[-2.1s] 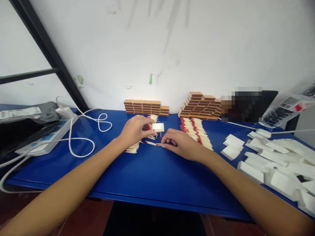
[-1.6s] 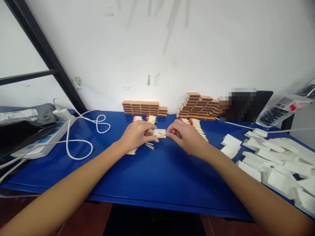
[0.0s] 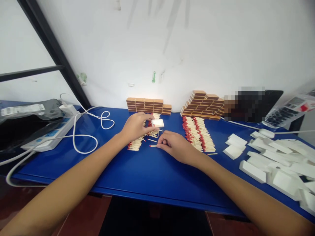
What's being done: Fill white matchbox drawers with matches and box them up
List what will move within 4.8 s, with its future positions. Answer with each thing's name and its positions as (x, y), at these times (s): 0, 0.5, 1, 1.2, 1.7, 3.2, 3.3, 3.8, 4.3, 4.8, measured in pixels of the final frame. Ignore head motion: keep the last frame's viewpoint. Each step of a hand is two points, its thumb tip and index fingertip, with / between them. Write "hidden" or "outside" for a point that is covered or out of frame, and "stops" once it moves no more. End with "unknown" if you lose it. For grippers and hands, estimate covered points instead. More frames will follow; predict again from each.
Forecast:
white matchbox drawer: (157, 123) (164, 131) (156, 119) (156, 119) (157, 120) stops
red-tipped match: (154, 146) (164, 130) hidden hidden hidden hidden hidden hidden hidden hidden
left hand: (158, 129)/(154, 121) (165, 139)/(162, 129) (156, 123)/(153, 116) (156, 124)/(152, 116) (158, 126)/(153, 117) stops
right hand: (159, 145)/(161, 147) (169, 129)/(169, 131) (167, 132)/(159, 134) (164, 133)/(158, 137) (166, 136)/(167, 137) (160, 138)/(160, 138) (157, 141)/(157, 140) (157, 138)/(157, 141) (161, 141)/(161, 142) (162, 141)/(162, 144)

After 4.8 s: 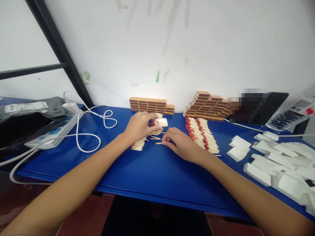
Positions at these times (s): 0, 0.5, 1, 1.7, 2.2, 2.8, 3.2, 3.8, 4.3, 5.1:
white matchbox drawer: (161, 122) (168, 131) (161, 121) (161, 121) (159, 122) (163, 122) (159, 119) (163, 126) (160, 119) (159, 118)
red-tipped match: (159, 144) (168, 128) hidden hidden hidden hidden hidden hidden hidden hidden
red-tipped match: hidden hidden (161, 139) (156, 137) (161, 136) (165, 126) hidden hidden hidden hidden
red-tipped match: hidden hidden hidden hidden hidden hidden (154, 136) (165, 128) hidden hidden
left hand: (162, 128)/(158, 118) (168, 138)/(165, 128) (162, 127)/(157, 118) (161, 127)/(157, 117) (160, 128)/(157, 118) (162, 130)/(159, 120) (159, 124)/(156, 116) (163, 133)/(160, 123) (160, 124)/(156, 117) (160, 124)/(156, 116)
right hand: (165, 141)/(165, 144) (173, 128)/(173, 130) (169, 136)/(169, 137) (160, 139)/(159, 139) (166, 134)/(167, 137) (169, 128)/(170, 131) (158, 138)/(156, 137) (171, 128)/(172, 130) (168, 132)/(169, 134) (159, 137)/(160, 139)

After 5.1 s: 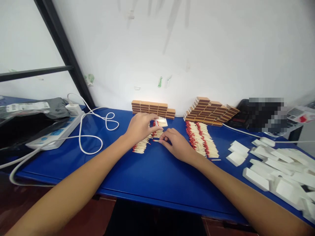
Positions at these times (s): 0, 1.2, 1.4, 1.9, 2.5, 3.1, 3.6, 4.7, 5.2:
white matchbox drawer: (161, 122) (159, 122) (159, 123) (168, 134) (157, 120) (158, 122) (159, 124) (164, 131) (162, 128)
red-tipped match: hidden (156, 140) (158, 142) (168, 130) hidden hidden hidden hidden hidden
red-tipped match: hidden hidden hidden hidden hidden hidden (157, 142) (165, 129) hidden
left hand: (162, 128)/(158, 120) (159, 128)/(156, 120) (159, 128)/(156, 120) (169, 140)/(166, 130) (157, 125)/(154, 118) (158, 126)/(155, 119) (158, 129)/(157, 121) (164, 137)/(162, 128) (162, 133)/(159, 125)
right hand: (160, 141)/(161, 143) (161, 140)/(161, 141) (163, 141)/(164, 144) (174, 130)/(174, 132) (166, 135)/(166, 137) (161, 139)/(163, 141) (159, 141)/(160, 142) (170, 130)/(171, 133) (168, 133)/(170, 135)

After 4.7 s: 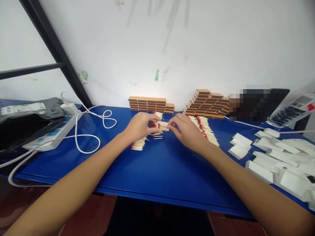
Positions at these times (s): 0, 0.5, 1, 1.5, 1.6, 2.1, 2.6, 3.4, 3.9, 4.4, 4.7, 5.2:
white matchbox drawer: (163, 126) (160, 123) (158, 123) (165, 128) (165, 128) (159, 120) (158, 120) (163, 127) (161, 123) (158, 120) stops
red-tipped match: (158, 138) (158, 138) (159, 139) (165, 125) (165, 125) hidden hidden hidden hidden hidden hidden hidden
red-tipped match: hidden hidden hidden hidden hidden hidden (156, 136) (165, 123) hidden hidden hidden hidden
left hand: (163, 133)/(161, 123) (160, 129)/(157, 121) (158, 128)/(156, 120) (166, 135)/(163, 125) (165, 135)/(162, 125) (160, 125)/(156, 118) (158, 125)/(155, 117) (163, 133)/(160, 124) (162, 130)/(158, 121) (158, 125)/(156, 117) stops
right hand: (169, 125)/(169, 128) (167, 128)/(169, 130) (164, 135)/(166, 139) (170, 125)/(170, 127) (170, 125)/(170, 126) (164, 134)/(164, 136) (162, 135)/(161, 136) (171, 123)/(171, 126) (170, 125)/(169, 127) (162, 134)/(161, 135) (161, 135)/(159, 136) (163, 135)/(165, 139)

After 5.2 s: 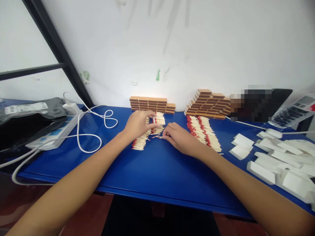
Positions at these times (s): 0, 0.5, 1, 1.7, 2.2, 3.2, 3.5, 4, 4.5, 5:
white matchbox drawer: (159, 121) (167, 129) (167, 128) (159, 118) (160, 119) (161, 123) (166, 127) (159, 118) (158, 118) (165, 126)
red-tipped match: (159, 137) (166, 126) (167, 124) hidden hidden hidden hidden hidden hidden hidden
red-tipped match: hidden hidden (156, 136) (156, 136) (156, 137) (166, 123) (166, 124) hidden hidden hidden
red-tipped match: hidden hidden hidden hidden hidden hidden hidden hidden (159, 135) (165, 124)
left hand: (158, 126)/(156, 118) (169, 135)/(165, 126) (167, 135)/(164, 126) (160, 124)/(156, 117) (158, 124)/(157, 117) (161, 130)/(158, 121) (166, 134)/(164, 124) (160, 123)/(157, 117) (159, 123)/(156, 117) (166, 133)/(162, 124)
right hand: (164, 135)/(165, 139) (169, 125)/(170, 128) (171, 126)/(172, 128) (160, 137)/(158, 138) (160, 136)/(160, 136) (171, 123)/(171, 126) (171, 124)/(171, 126) (164, 131)/(163, 132) (163, 135)/(164, 138) (171, 125)/(170, 127)

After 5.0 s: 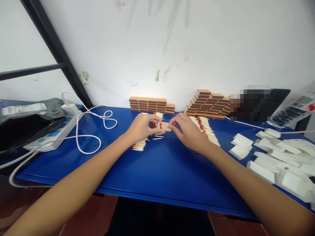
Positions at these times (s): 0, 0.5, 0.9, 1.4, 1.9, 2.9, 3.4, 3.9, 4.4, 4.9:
white matchbox drawer: (165, 127) (167, 128) (166, 126) (167, 127) (159, 119) (166, 126) (160, 121) (160, 124) (164, 125) (165, 126)
red-tipped match: (157, 138) (157, 138) (157, 138) (157, 138) (157, 139) (166, 124) hidden hidden hidden hidden
red-tipped match: hidden hidden hidden hidden hidden hidden (159, 134) (167, 126) (166, 124) hidden
left hand: (166, 133)/(162, 124) (168, 134)/(164, 125) (167, 132)/(164, 124) (167, 133)/(164, 124) (161, 124)/(156, 117) (166, 133)/(163, 124) (161, 125)/(157, 119) (162, 130)/(158, 121) (165, 132)/(162, 122) (166, 133)/(163, 124)
right hand: (171, 125)/(171, 127) (170, 125)/(170, 127) (172, 125)/(172, 127) (171, 125)/(169, 126) (162, 137)/(163, 137) (170, 125)/(170, 127) (163, 134)/(164, 135) (171, 126)/(173, 128) (171, 127)/(171, 129) (169, 127)/(171, 130)

